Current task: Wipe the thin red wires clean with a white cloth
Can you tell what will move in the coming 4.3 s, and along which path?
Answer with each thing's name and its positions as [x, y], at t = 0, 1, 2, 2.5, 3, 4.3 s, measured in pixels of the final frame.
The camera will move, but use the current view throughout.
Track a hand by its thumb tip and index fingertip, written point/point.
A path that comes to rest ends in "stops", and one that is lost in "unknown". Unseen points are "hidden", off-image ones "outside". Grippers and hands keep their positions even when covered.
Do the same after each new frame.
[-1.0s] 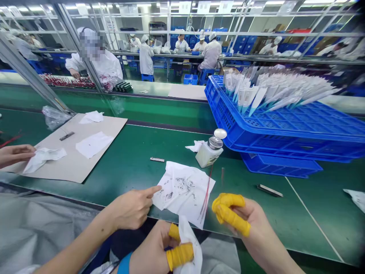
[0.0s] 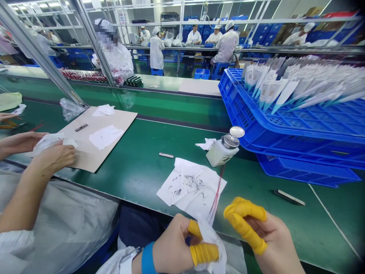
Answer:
white wiping cloth: [211, 245] [221, 232] [179, 201] [165, 190] [220, 219] [202, 242]
left hand: [233, 262]/[213, 263] [229, 226]/[222, 238] unknown
right hand: [225, 222]/[227, 217] [223, 212]/[223, 213] unknown

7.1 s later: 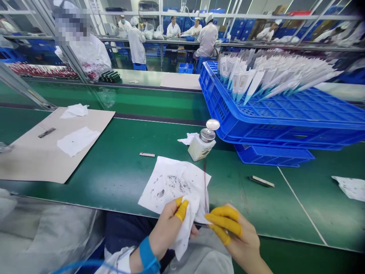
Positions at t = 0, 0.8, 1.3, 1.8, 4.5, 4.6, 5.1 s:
white wiping cloth: [187, 221] [171, 228] [140, 217] hidden [179, 248] [187, 235] [198, 225]
left hand: [195, 201]/[193, 209] [162, 225]/[163, 214] [122, 227]/[128, 236] [161, 244]/[178, 234] [215, 199]/[218, 215] [227, 214]/[227, 231] [210, 202]/[206, 190]
right hand: [212, 220]/[207, 217] [222, 216]/[215, 210] [167, 178]/[161, 171] [224, 198]/[214, 193] [240, 225]/[228, 204] [227, 209]/[217, 191] [249, 203]/[251, 210]

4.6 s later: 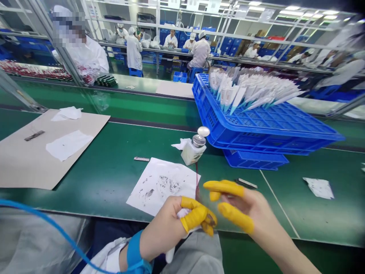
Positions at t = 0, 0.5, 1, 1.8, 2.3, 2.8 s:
white wiping cloth: [178, 232] [189, 225] [193, 196] [197, 214] [195, 219] [195, 229]
left hand: [212, 210]/[213, 227] [199, 202]/[197, 192] [194, 186]/[193, 169] [186, 191]/[189, 188] [200, 204]/[205, 215] [207, 221]/[204, 236]
right hand: [213, 207]/[205, 192] [230, 200]/[232, 205] [201, 197]/[195, 199] [211, 216]/[210, 222] [195, 212]/[193, 214] [198, 212]/[201, 212]

